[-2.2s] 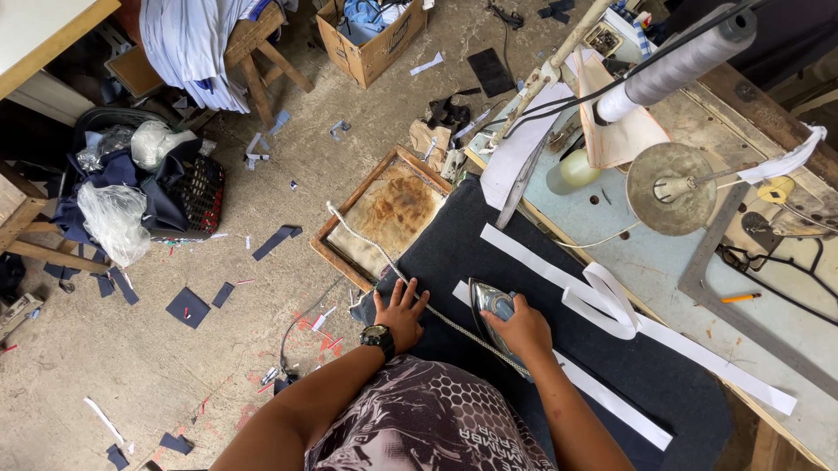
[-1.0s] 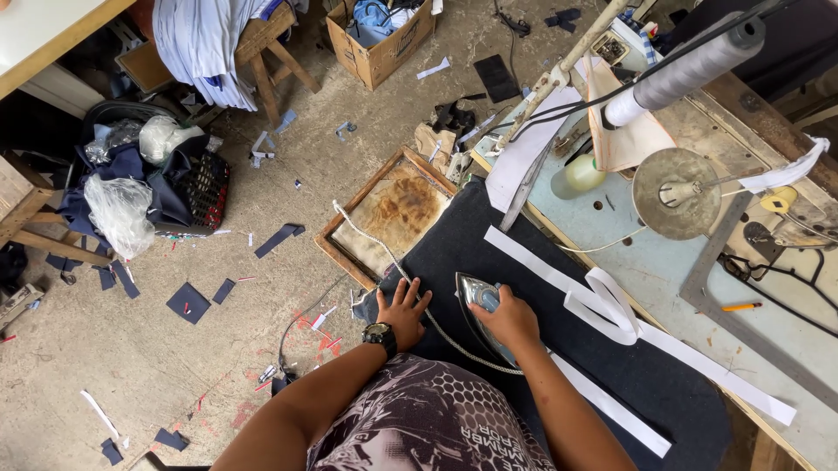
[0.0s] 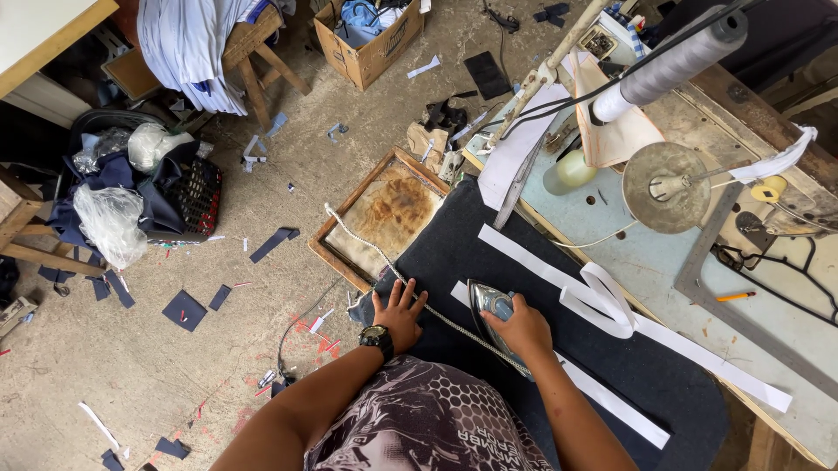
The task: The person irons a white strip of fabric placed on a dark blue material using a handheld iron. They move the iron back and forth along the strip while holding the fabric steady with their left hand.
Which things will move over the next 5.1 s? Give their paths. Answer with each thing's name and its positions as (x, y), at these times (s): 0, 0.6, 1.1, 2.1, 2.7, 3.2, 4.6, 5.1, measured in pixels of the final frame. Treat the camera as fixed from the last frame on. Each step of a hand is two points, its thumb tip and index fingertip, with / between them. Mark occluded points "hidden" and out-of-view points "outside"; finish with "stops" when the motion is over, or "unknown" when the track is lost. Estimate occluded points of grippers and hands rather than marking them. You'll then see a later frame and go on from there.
left hand: (414, 328)/(425, 295) (416, 328)/(426, 295) (416, 329)/(426, 295) (416, 329)/(425, 296) (415, 330)/(426, 296) (416, 330)/(427, 296) (413, 331)/(425, 298) (428, 350)/(421, 329)
right hand: (484, 313)/(511, 306) (483, 314)/(510, 306) (484, 314)/(511, 305) (470, 313)/(497, 305) (477, 316)/(504, 312) (476, 316)/(504, 311) (476, 315)/(489, 282) (472, 312)/(485, 283)

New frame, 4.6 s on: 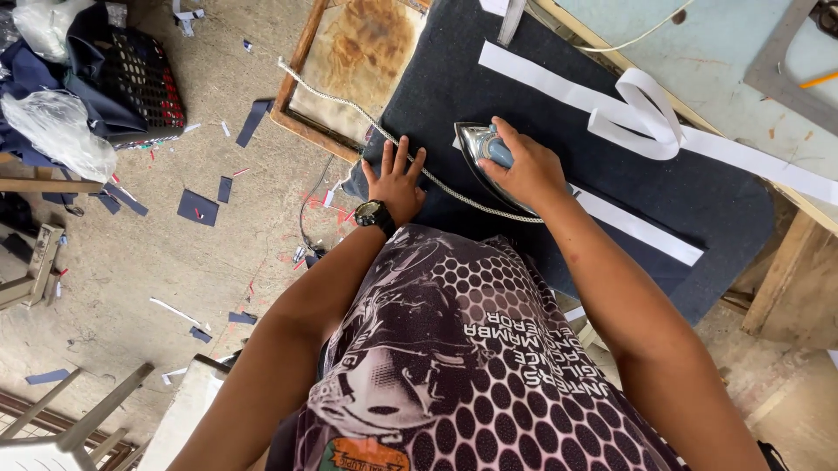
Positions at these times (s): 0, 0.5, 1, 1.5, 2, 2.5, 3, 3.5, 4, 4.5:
blue and silver clothes iron: (499, 160) (497, 155) (563, 189) (633, 227) (649, 232) (698, 253) (720, 273) (714, 270) (695, 253) (660, 230)
left hand: (416, 192)/(423, 151) (435, 210)/(425, 188) (507, 207)/(491, 175) (548, 203)/(537, 170) (582, 194)/(528, 160) (577, 192)/(524, 159) (577, 192)/(524, 159) (572, 191)/(520, 155) (554, 181)/(499, 149) (550, 179)/(498, 146)
right hand: (483, 163)/(495, 118) (478, 160)/(492, 119) (542, 196)/(558, 164) (613, 235)/(630, 207) (613, 231)/(641, 215) (664, 254)/(690, 242) (696, 274)/(725, 264) (696, 273)/(722, 260) (665, 258)/(688, 239) (627, 235)/(651, 218)

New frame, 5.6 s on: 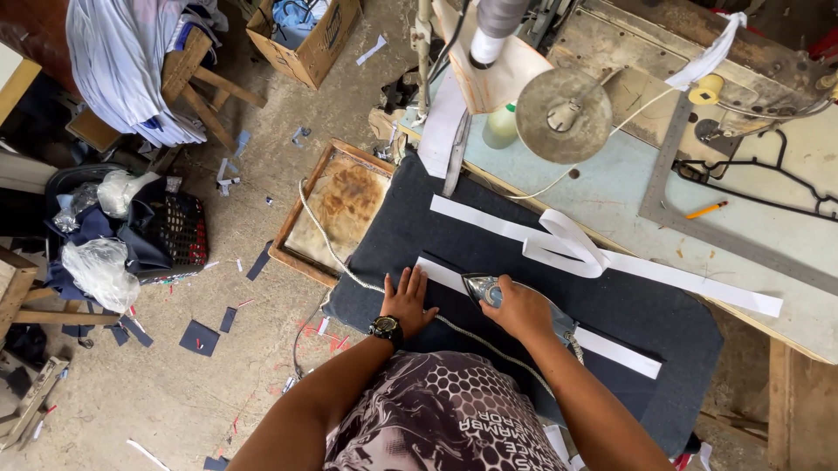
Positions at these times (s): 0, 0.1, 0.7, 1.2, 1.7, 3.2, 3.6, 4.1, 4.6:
blue and silver clothes iron: (507, 301) (500, 298) (469, 290) (448, 285) (435, 277) (431, 281) (429, 283) (433, 280) (428, 272)
left hand: (438, 309)/(424, 275) (433, 311)/(421, 275) (414, 316)/(409, 279) (403, 322)/(386, 276) (402, 320)/(378, 270) stops
right hand: (480, 305)/(504, 290) (473, 301)/(498, 288) (443, 288)/(469, 278) (427, 286)/(454, 274) (412, 280)/(437, 266) (405, 282)/(431, 270) (405, 283)/(430, 271) (408, 282)/(436, 271) (404, 273)/(429, 262)

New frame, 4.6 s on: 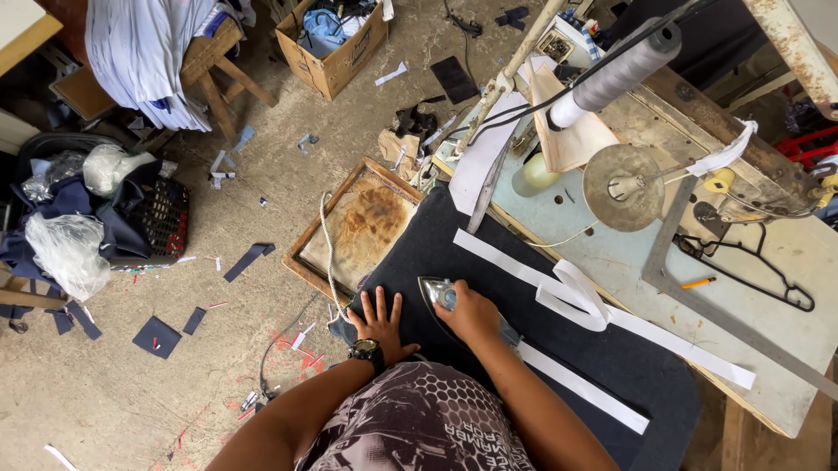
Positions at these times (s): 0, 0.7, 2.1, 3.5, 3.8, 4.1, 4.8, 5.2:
blue and silver clothes iron: (457, 306) (519, 347) (498, 333) (598, 400) (579, 392) (595, 402) (656, 439) (666, 442)
left hand: (418, 351)/(398, 296) (420, 351)/(398, 296) (441, 335)/(438, 293) (510, 344)/(468, 315) (512, 347)/(462, 320) stops
right hand: (433, 304)/(458, 296) (497, 344)/(522, 338) (472, 326)/(495, 320) (568, 394)/(592, 384) (548, 388)/(569, 375) (565, 402)/(584, 386) (630, 434)/(649, 424) (645, 440)/(664, 430)

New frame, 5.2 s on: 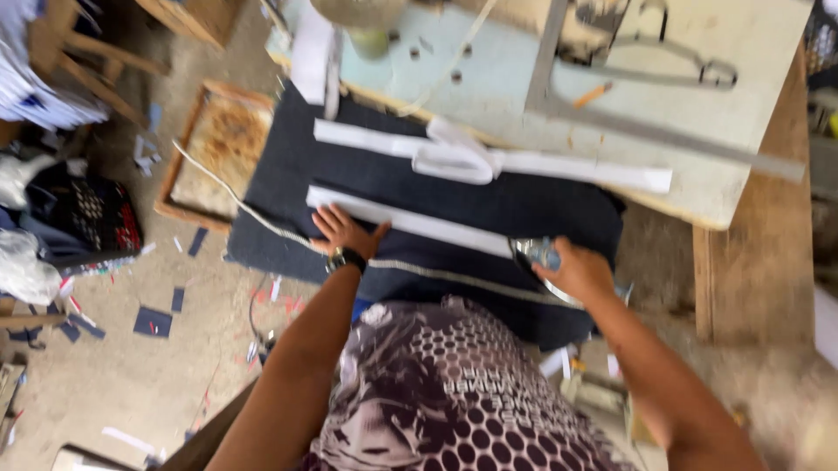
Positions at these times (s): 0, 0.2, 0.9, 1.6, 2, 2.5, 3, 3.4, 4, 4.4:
blue and silver clothes iron: (558, 266) (561, 265) (513, 253) (418, 233) (365, 224) (319, 215) (305, 209) (314, 213) (304, 210) (296, 211)
left hand: (389, 224)/(331, 208) (392, 222)/(335, 207) (385, 224)/(325, 207) (339, 232)/(302, 201) (298, 232)/(260, 197) (270, 241)/(233, 197) (267, 253)/(233, 196) stops
right hand: (535, 268)/(558, 255) (543, 270)/(568, 253) (488, 258)/(511, 241) (393, 241)/(417, 222) (339, 229)/(365, 211) (296, 217)/(321, 199) (283, 213)/(308, 195) (293, 217)/(318, 197) (280, 215)/(308, 198) (274, 216)/(298, 197)

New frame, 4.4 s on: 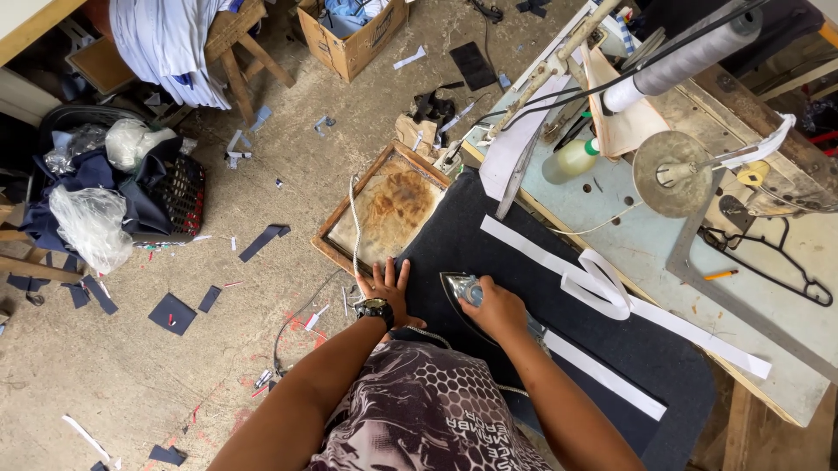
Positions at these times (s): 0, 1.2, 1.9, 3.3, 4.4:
blue and silver clothes iron: (481, 304) (489, 309) (478, 296) (515, 317) (481, 299)
right hand: (459, 301)/(483, 291) (467, 307)/(492, 296) (456, 293)/(480, 284) (496, 316)/(522, 306) (459, 295)/(485, 287)

